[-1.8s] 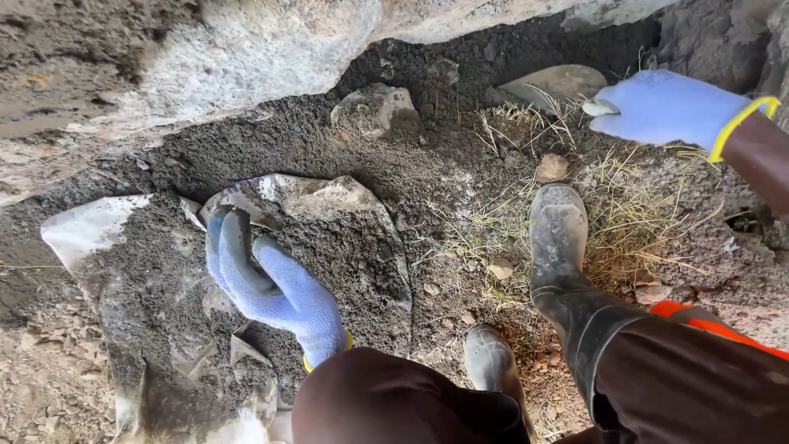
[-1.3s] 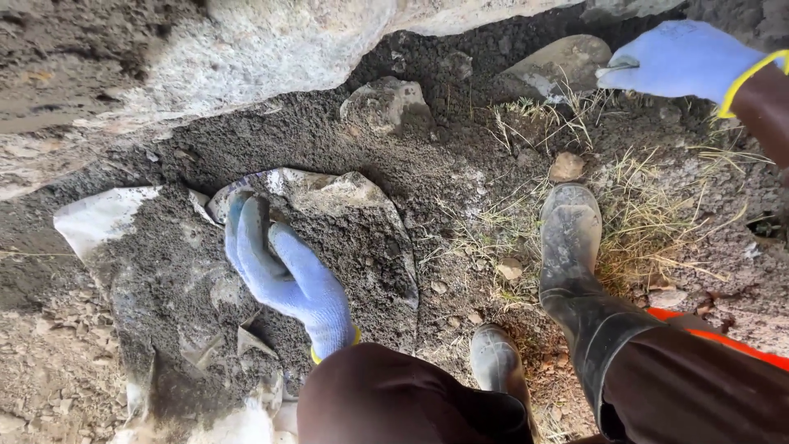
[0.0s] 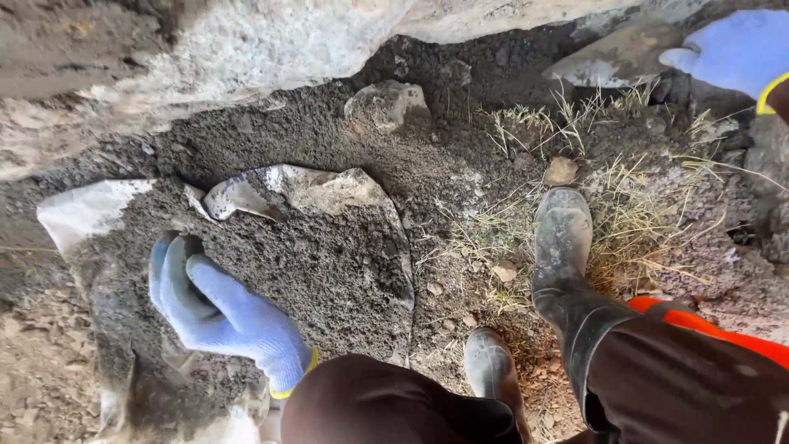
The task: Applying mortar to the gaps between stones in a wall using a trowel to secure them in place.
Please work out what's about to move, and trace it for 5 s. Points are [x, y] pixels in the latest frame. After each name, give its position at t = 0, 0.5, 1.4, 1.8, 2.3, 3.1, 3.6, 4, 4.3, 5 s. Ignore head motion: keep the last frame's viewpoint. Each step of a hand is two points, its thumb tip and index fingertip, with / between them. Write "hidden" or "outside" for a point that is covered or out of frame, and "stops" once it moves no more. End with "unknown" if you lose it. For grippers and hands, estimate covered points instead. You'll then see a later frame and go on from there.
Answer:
metal masonry trowel: [626, 58] [592, 80] [374, 232] [604, 77] [676, 65] [609, 42] [553, 70] [530, 72] [519, 76] [501, 78]
left hand: [192, 262]/[178, 243] [196, 254]/[186, 234] [201, 243]/[189, 221] [210, 245]/[200, 226] [227, 221]/[218, 199] [241, 208]/[234, 185] [240, 210]/[237, 190] [230, 218]/[227, 198] [219, 230]/[214, 211] [229, 227]/[225, 206]
right hand: [658, 60]/[709, 79] [620, 83]/[653, 85] [435, 239]/[426, 226] [660, 129]/[660, 117] [688, 85]/[705, 108] [629, 65]/[650, 80] [583, 89]/[598, 112] [573, 96]/[572, 98] [568, 102]/[563, 103] [532, 94]/[537, 104]

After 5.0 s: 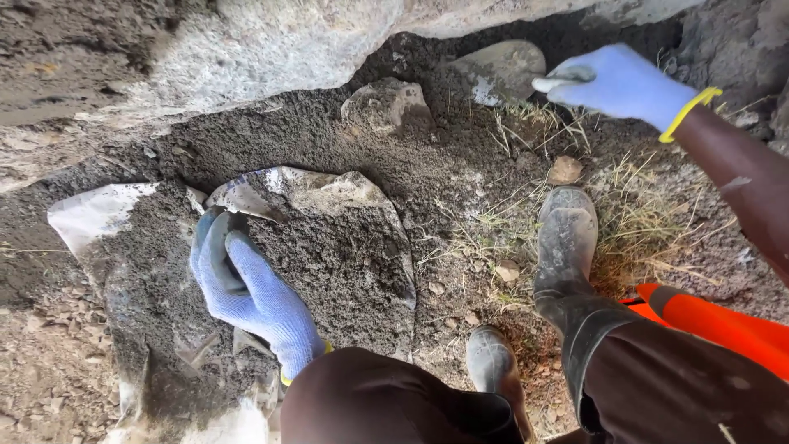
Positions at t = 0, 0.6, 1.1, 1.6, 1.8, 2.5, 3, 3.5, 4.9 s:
metal masonry trowel: [505, 72] [397, 221] [664, 47] [732, 46] [680, 44] [668, 54] [663, 32] [586, 49] [505, 87]
right hand: [537, 88]/[544, 98] [474, 239]/[452, 212] [711, 100]/[719, 89] [761, 86]/[773, 66] [700, 57]/[732, 79] [686, 77]/[709, 91] [716, 69]/[742, 33] [662, 73]/[660, 43] [579, 75]/[579, 79]

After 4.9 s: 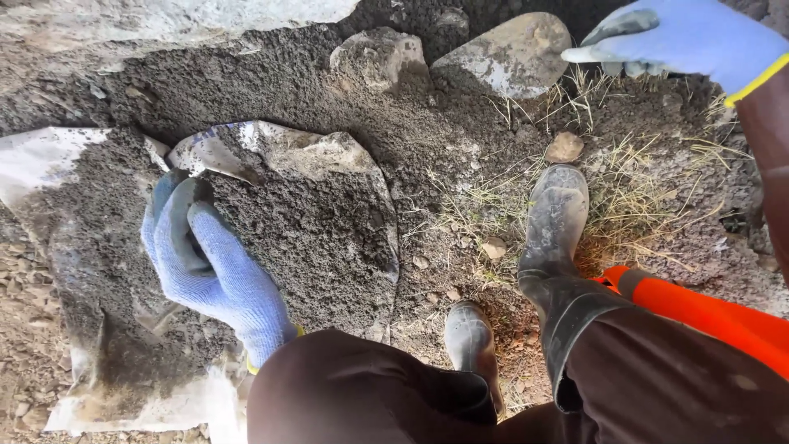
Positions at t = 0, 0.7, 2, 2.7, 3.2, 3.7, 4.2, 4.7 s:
metal masonry trowel: [513, 57] [493, 93] [475, 112] [465, 130] [374, 215] [587, 21] [551, 7] [475, 15]
left hand: [191, 210]/[190, 183] [191, 211]/[190, 184] [196, 206]/[200, 179] [194, 213]/[196, 184] [190, 215]/[186, 187] [179, 226]/[178, 199] [194, 217]/[195, 189] [183, 232]/[183, 205]
right hand: [593, 52]/[591, 56] [582, 90]/[570, 92] [560, 145]/[546, 131] [528, 205]/[531, 175] [470, 250]/[448, 212] [637, 79]/[646, 71] [591, 48]/[591, 44] [531, 60]/[542, 61]

